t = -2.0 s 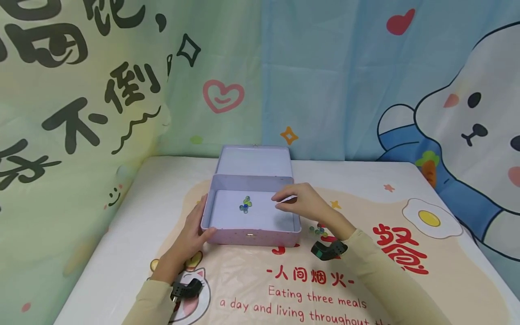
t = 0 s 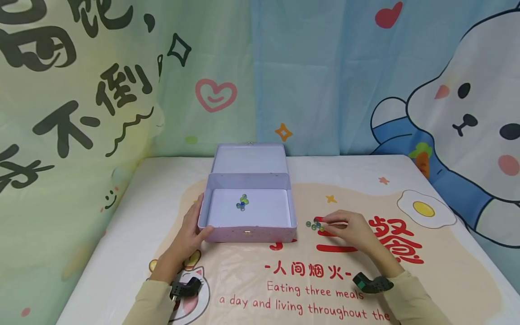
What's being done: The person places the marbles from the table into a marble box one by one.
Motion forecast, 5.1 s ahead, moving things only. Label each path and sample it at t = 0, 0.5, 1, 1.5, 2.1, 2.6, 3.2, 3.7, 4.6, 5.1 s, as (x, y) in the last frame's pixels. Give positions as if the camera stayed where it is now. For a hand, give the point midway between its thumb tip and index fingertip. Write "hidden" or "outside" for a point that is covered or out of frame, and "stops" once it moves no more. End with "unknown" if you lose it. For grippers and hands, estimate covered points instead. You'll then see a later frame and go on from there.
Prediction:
yellow-green glass marble: (322, 227) (322, 227) (322, 226) (321, 226) (321, 226) (321, 226) (321, 225) (320, 223) (316, 215) (313, 210)
right hand: (327, 223) (327, 226) (327, 228) (326, 228) (326, 228) (327, 227) (327, 224) (325, 223) (321, 215) (317, 209)

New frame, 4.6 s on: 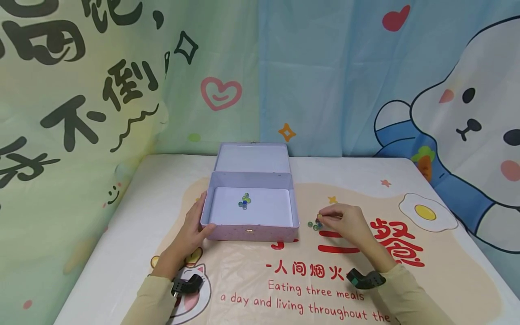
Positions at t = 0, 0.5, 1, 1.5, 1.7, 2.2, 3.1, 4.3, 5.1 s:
yellow-green glass marble: (318, 216) (316, 210) (310, 207) (302, 203) (298, 202) (291, 198) (273, 191) (258, 186) (251, 190)
right hand: (323, 215) (320, 210) (314, 206) (306, 202) (302, 201) (296, 199) (278, 192) (264, 186) (257, 190)

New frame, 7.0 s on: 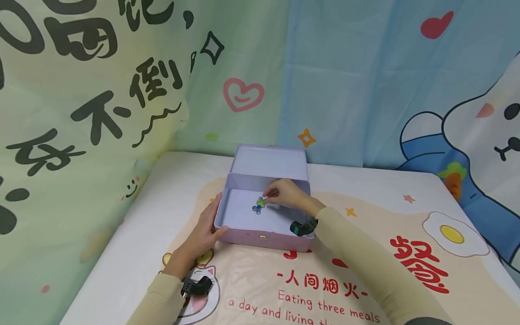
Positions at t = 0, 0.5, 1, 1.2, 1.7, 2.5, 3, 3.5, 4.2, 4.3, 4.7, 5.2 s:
right hand: (271, 198) (276, 188) (302, 187) (315, 192) (335, 212) (342, 231) (341, 234) (340, 236) (340, 236) (340, 236) (340, 234) (340, 232)

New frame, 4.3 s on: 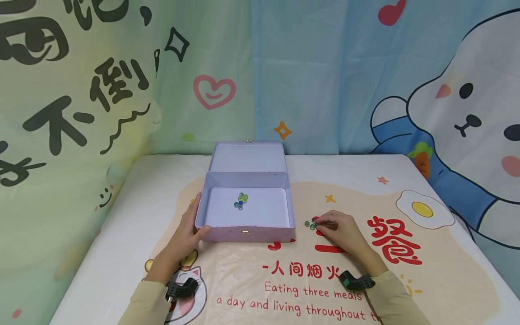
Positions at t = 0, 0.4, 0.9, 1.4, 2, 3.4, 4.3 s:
blue glass marble: (316, 224) (316, 223) (315, 221) (315, 221) (316, 211) (283, 180) (250, 167)
right hand: (320, 223) (320, 222) (320, 219) (320, 219) (321, 209) (288, 179) (256, 166)

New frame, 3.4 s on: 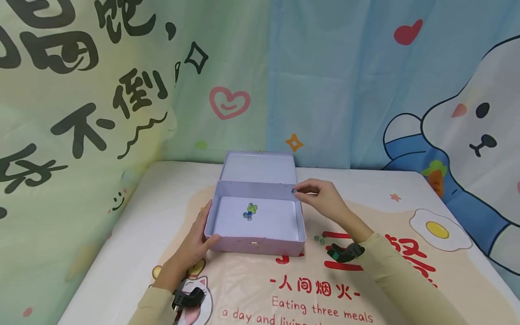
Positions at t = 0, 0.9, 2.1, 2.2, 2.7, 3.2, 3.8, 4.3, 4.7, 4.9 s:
blue glass marble: (294, 191) (261, 177) (260, 202) stops
right hand: (299, 191) (267, 176) (267, 202) (266, 204) stops

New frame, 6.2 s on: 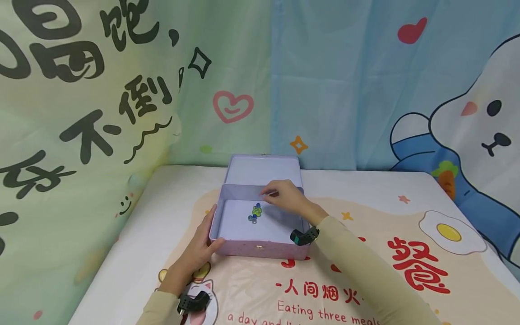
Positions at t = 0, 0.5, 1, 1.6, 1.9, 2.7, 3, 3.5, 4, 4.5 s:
right hand: (268, 195) (293, 191) (335, 206) (336, 222) (334, 229) (331, 235) (331, 236) (331, 231) stops

